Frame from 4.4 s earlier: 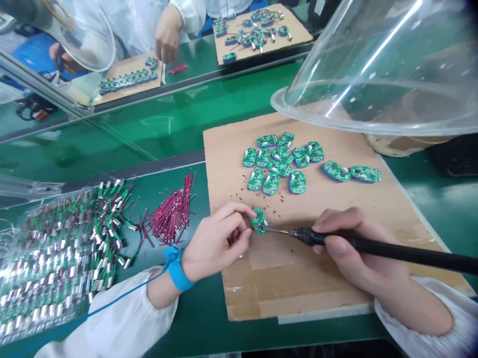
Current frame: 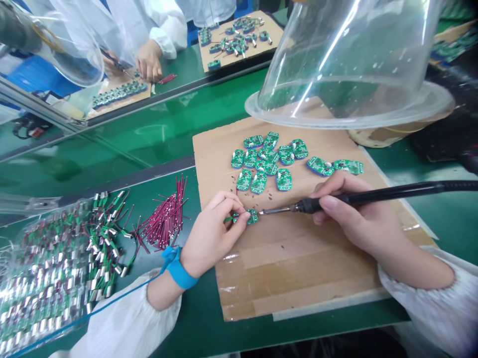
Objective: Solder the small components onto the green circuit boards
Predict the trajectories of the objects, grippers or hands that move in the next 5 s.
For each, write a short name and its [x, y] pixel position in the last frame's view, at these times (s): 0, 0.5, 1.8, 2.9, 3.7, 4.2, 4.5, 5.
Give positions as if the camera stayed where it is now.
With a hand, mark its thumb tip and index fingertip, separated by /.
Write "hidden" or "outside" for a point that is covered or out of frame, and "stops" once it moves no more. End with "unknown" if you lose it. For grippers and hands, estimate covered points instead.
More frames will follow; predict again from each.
black soldering iron: [344, 201] [347, 201] [341, 208] [364, 189] [317, 213] [297, 224] [305, 222] [314, 216]
green circuit board: [252, 217] [253, 219] [253, 221] [255, 223] [102, 128] stops
green circuit board: [284, 180] [284, 180] [284, 180] [284, 180] [279, 201] [277, 213] stops
small metal component with green sleeve: [235, 217] [236, 217] [234, 221] [238, 221] [96, 139] stops
short red wire: hidden hidden hidden hidden hidden [148, 177] [169, 189] [258, 206]
left hand: [246, 214]/[244, 219] [247, 221]/[248, 224] [245, 226]/[246, 229] [245, 222]/[245, 226] [178, 190]/[174, 187] [158, 182]/[157, 184] [177, 188]/[175, 187] [254, 214]/[257, 212]
right hand: [316, 197]/[320, 205] [318, 196]/[320, 203] [312, 210]/[314, 212] [339, 181]/[333, 181] unknown

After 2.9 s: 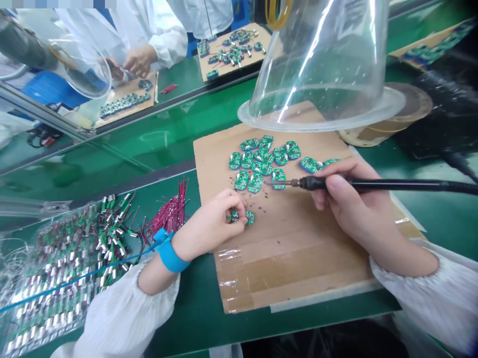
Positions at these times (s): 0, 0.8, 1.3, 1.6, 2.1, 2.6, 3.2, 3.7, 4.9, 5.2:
black soldering iron: [347, 185] [308, 209] [290, 220] [297, 218] [305, 212] [343, 198] [365, 186] [360, 203] stops
green circuit board: [249, 217] [116, 137] stops
green circuit board: [279, 179] [275, 199] [273, 211] stops
small metal component with green sleeve: [234, 216] [111, 146] stops
short red wire: hidden hidden [153, 179] [172, 190] [255, 204] [257, 208] [262, 218] stops
left hand: [243, 219]/[243, 223] [180, 191]/[177, 188] [162, 184]/[161, 186] [179, 189]/[177, 188] [251, 212]/[254, 210] [258, 217]/[259, 221] [261, 224]/[260, 231] stops

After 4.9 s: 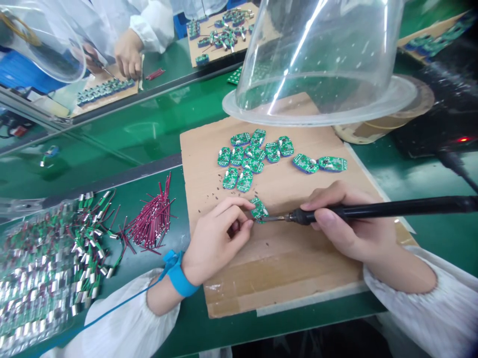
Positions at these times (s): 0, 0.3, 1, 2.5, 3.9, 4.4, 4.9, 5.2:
black soldering iron: [351, 212] [351, 210] [284, 223] [300, 226] [347, 192] [337, 198] [347, 196] [349, 196]
green circuit board: [258, 209] [259, 210] [250, 209] stops
left hand: [248, 223]/[245, 232] [248, 223]/[246, 230] [229, 206]/[229, 197] [260, 228]/[257, 231] [243, 208]/[243, 210] [246, 207]/[244, 213] [247, 207]/[245, 213] [247, 206]/[245, 209]
right hand: [312, 214]/[306, 210] [310, 210]/[304, 209] [266, 215]/[243, 214] [267, 227]/[264, 227] [315, 189]/[315, 192] [307, 198]/[311, 200] [319, 190]/[318, 196] [319, 189]/[318, 196]

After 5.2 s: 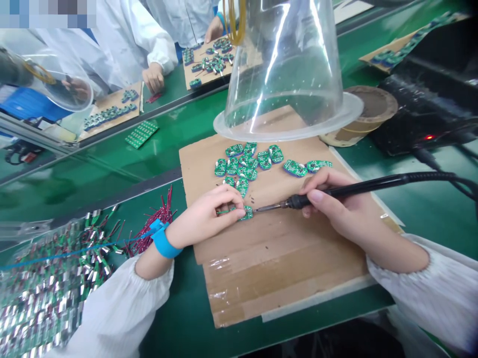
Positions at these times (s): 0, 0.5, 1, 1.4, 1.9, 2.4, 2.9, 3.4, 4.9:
black soldering iron: [332, 195] [327, 198] [327, 196] [328, 197] [337, 188] [342, 185] [326, 197] hidden [326, 205]
green circuit board: [246, 213] [247, 212] [247, 212] [248, 212] [248, 213] [189, 228] [45, 179] stops
green circuit board: [230, 182] [230, 182] [230, 182] [230, 182] [230, 182] [230, 182] [228, 191] hidden [247, 219]
small metal component with green sleeve: [226, 210] [230, 212] [230, 212] [230, 211] [232, 210] [180, 229] hidden hidden hidden
short red wire: hidden hidden hidden hidden hidden hidden hidden [164, 216] [235, 219]
left hand: [245, 212]/[243, 215] [244, 214]/[243, 219] [246, 214]/[242, 219] [247, 212]/[242, 218] [245, 211]/[241, 217] [175, 230]/[184, 219] [230, 205]/[230, 196] [164, 214]/[163, 212] [236, 226]/[238, 230]
right hand: [306, 190]/[307, 198] [298, 199]/[302, 204] [302, 194]/[304, 200] [298, 197]/[300, 201] [312, 182]/[313, 189] [310, 183]/[299, 173] [296, 192]/[285, 187] unknown

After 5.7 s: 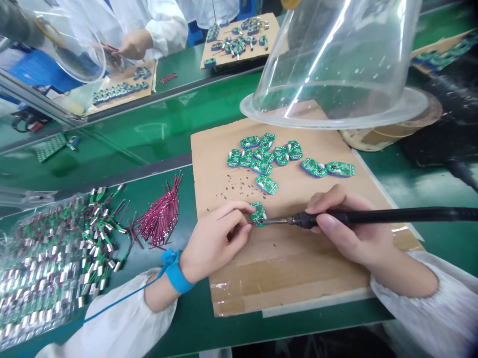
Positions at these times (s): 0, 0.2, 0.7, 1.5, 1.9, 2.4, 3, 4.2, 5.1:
black soldering iron: [347, 217] [347, 218] [344, 221] [358, 197] [280, 228] [277, 224] [346, 218] [345, 203] [358, 198]
green circuit board: [258, 213] [258, 212] [258, 212] [259, 214] [251, 214] [249, 218] [255, 215] stops
small metal component with green sleeve: hidden hidden hidden hidden hidden [99, 183] [236, 212] [237, 215] [238, 215]
short red wire: [251, 224] [251, 222] [250, 222] [250, 220] [232, 209] [237, 202] hidden hidden hidden
left hand: [247, 227]/[245, 234] [246, 225]/[243, 232] [246, 225]/[243, 232] [245, 224]/[243, 232] [172, 191]/[173, 183] [98, 186]/[96, 188] [249, 211]/[244, 211] [252, 215]/[252, 218] [253, 213]/[254, 211]
right hand: [314, 217]/[312, 215] [313, 219]/[310, 216] [309, 220]/[308, 217] [328, 193]/[320, 187] [269, 220]/[244, 218] [264, 219]/[249, 214] [309, 205]/[299, 200] [317, 202]/[315, 205] [331, 192]/[327, 201]

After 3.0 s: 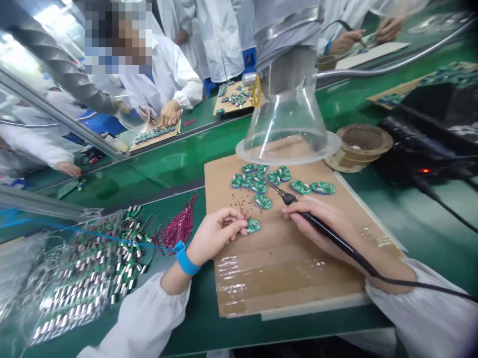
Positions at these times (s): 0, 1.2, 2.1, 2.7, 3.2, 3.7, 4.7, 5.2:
black soldering iron: [320, 226] [318, 214] [325, 209] [322, 213] [323, 212] [328, 210] [322, 215] [324, 213]
left hand: [248, 222]/[245, 223] [251, 226]/[251, 229] [252, 225]/[253, 223] [251, 227]/[252, 229] [252, 226]/[250, 229] [250, 225]/[251, 224] [250, 229]/[252, 231] [252, 228]/[252, 231]
right hand: [293, 216]/[284, 212] [299, 214]/[298, 216] [306, 206]/[306, 212] [299, 212]/[299, 217] [303, 209]/[303, 216] [306, 205]/[305, 212] [299, 213]/[299, 218] [304, 209]/[304, 216]

